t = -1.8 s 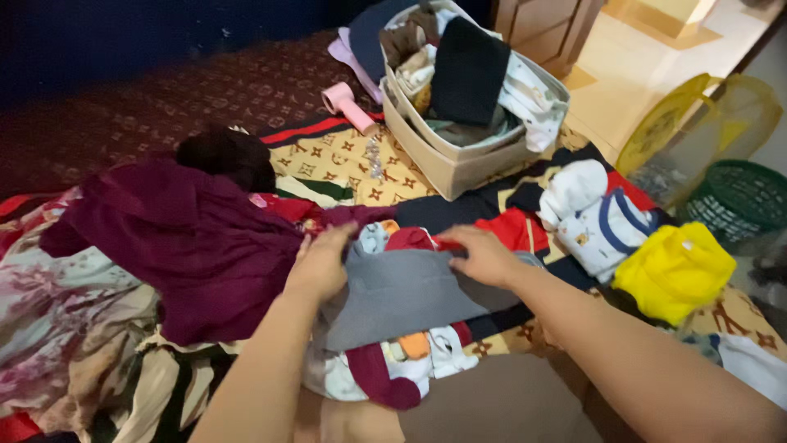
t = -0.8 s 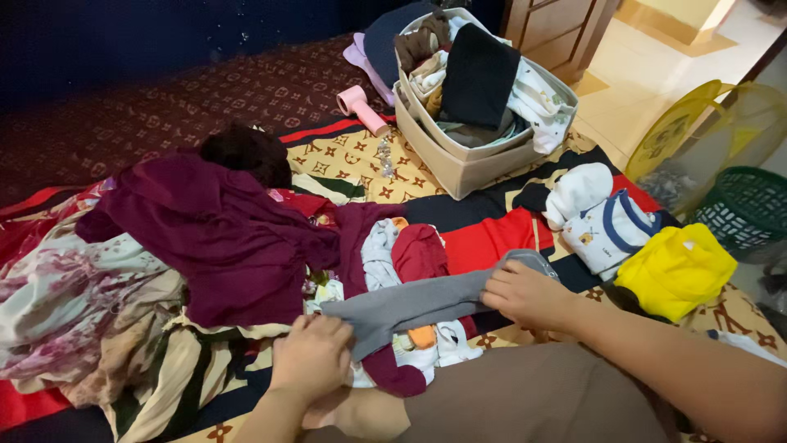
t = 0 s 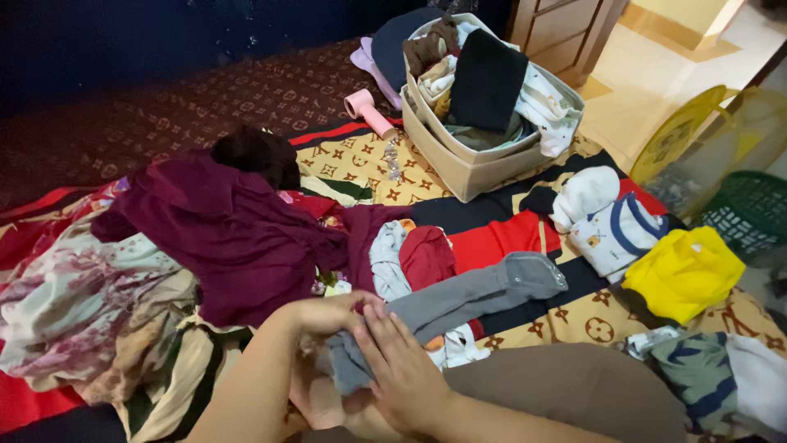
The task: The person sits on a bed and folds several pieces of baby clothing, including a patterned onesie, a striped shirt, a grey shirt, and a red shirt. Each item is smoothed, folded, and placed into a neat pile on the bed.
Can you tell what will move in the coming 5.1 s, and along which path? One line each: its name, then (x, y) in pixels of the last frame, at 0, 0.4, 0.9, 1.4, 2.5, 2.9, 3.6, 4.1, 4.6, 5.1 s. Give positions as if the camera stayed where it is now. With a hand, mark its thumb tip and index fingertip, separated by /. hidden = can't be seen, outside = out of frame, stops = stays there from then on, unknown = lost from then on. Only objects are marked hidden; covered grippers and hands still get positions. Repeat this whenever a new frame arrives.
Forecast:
grey baby shirt: (443, 308) (429, 324) (414, 339) (476, 323) outside outside outside outside outside outside
left hand: (363, 335)/(384, 308) (337, 362)/(382, 332) (323, 410)/(375, 361) (408, 411)/(449, 353) outside/(510, 423) outside outside/(546, 419) outside/(537, 396) outside/(523, 394) outside/(511, 407)
right hand: (368, 385)/(357, 322) (474, 310)/(462, 314) (461, 279)/(457, 275) (527, 239)/(524, 232) outside outside outside (603, 428)/(606, 420) outside/(640, 425) (637, 427)/(606, 411)

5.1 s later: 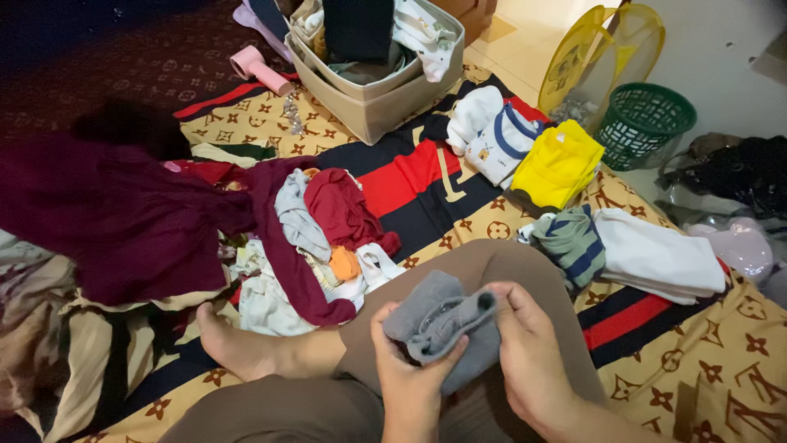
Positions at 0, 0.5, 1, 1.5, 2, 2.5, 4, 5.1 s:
grey baby shirt: (445, 326) (469, 328) (446, 308) (509, 323) (616, 328) (605, 313) (564, 301) (564, 301)
red baby shirt: (342, 210) (342, 210) (342, 210) (342, 210) (342, 210) (342, 210) (327, 277) (374, 230)
left hand: (467, 341)/(405, 303) (449, 330)/(436, 310) (417, 285)/(413, 293) (448, 288)/(454, 282) (567, 352)/(568, 297) (565, 351)/(564, 303) (302, 270)/(288, 259) (322, 291)/(284, 282)
right hand: (500, 290)/(482, 286) (474, 324)/(476, 309) (476, 278)/(464, 283) (523, 359)/(514, 303) (616, 329)/(604, 320) (605, 315)/(622, 293) (297, 250)/(289, 244) (316, 236)/(324, 186)

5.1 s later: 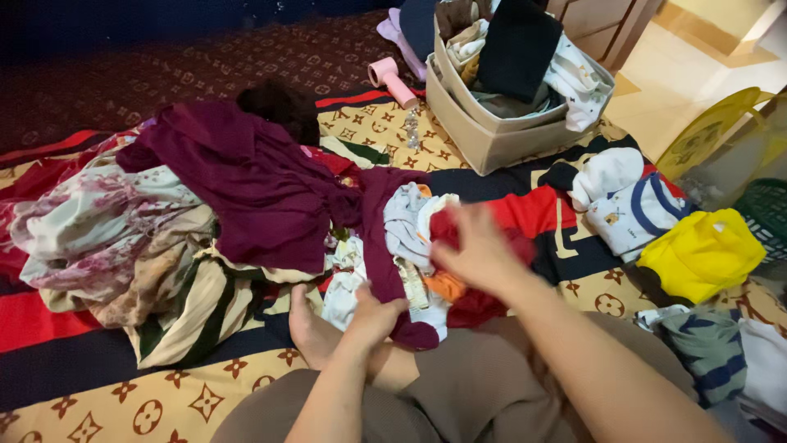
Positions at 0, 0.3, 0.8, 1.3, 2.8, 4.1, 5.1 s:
red baby shirt: (480, 258) (486, 263) (516, 289) (480, 233) (428, 241) (449, 245) (442, 282)
bunch of white, grey and orange baby clothes: (400, 265) (407, 256) (435, 246) (426, 267) (471, 279) stops
left hand: (406, 300)/(369, 280) (403, 308)/(391, 287) (353, 271)/(355, 279) (353, 266)/(329, 259) (450, 304)/(443, 269) (368, 270)/(379, 259) (422, 302)/(400, 271)
right hand: (429, 249)/(449, 204) (422, 291)/(414, 253) (490, 226)/(479, 194) (483, 272)/(479, 216) (466, 214)/(425, 218) (574, 145)/(578, 163) (414, 315)/(405, 312)

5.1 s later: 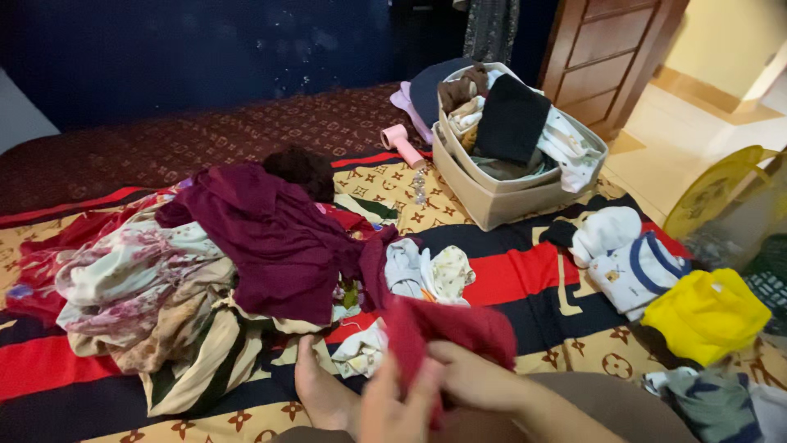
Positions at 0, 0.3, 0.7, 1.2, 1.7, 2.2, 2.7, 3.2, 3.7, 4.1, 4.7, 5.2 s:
red baby shirt: (445, 338) (384, 337) (395, 352) (449, 353) (482, 352) (431, 331) outside outside (466, 424) (474, 364) (510, 279) (499, 295)
left hand: (425, 359)/(404, 327) (341, 328)/(336, 320) (410, 353)/(386, 316) (455, 355)/(425, 299) outside/(511, 347) (362, 335)/(349, 334) outside outside/(287, 413) (354, 369)/(323, 370) (341, 364)/(346, 345) (475, 245)/(456, 223) (408, 385)/(397, 359)
right hand: (418, 372)/(409, 368) (417, 411)/(407, 403) (424, 400)/(410, 388) (442, 398)/(423, 380) (438, 385)/(420, 359) (499, 260)/(492, 245) (573, 429)/(569, 408) (678, 366)/(660, 353) (645, 295)/(639, 262) (622, 256)/(597, 248) (526, 170)/(514, 168) (628, 163)/(623, 146)

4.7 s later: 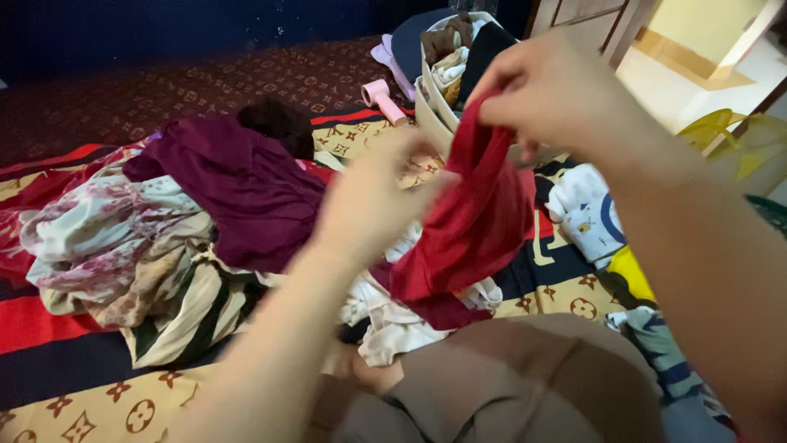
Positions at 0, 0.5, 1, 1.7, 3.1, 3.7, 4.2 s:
red baby shirt: (473, 215) (464, 232) (426, 245) (409, 292) (411, 288) (416, 272) (400, 172)
left hand: (442, 182)/(425, 162) (378, 316)/(368, 295) (337, 202)/(319, 190) (416, 291)/(402, 274) (363, 234)/(360, 219) (355, 198)/(360, 205) (290, 92)/(294, 101)
right hand: (491, 107)/(480, 106) (587, 105)/(584, 88) (556, 139)/(551, 139) (480, 281)/(491, 254) (502, 268)/(495, 264) (502, 257)/(497, 242) (495, 161)/(496, 108)

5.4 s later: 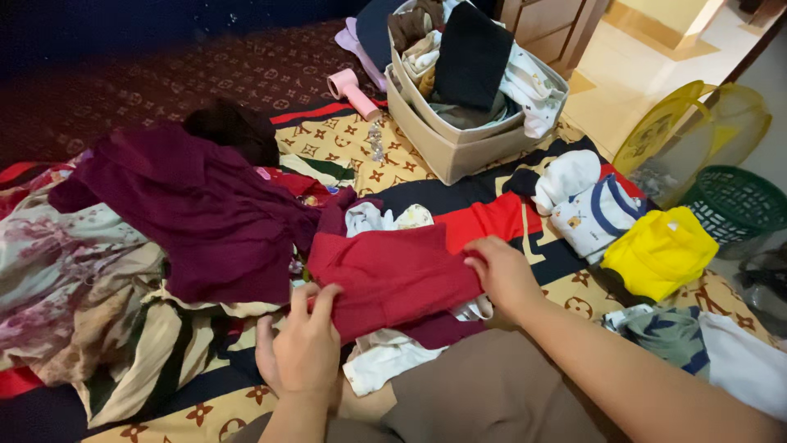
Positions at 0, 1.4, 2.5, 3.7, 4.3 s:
red baby shirt: (393, 277) (401, 258) (393, 259) (389, 263) (384, 263)
left hand: (320, 316)/(322, 297) (338, 277)/(328, 278) (370, 304)/(359, 298) (390, 290)/(374, 281) (348, 286)/(352, 280)
right hand: (467, 262)/(468, 248) (467, 248)/(483, 220) (446, 244)/(443, 230) (379, 255)/(390, 232) (403, 268)/(389, 264)

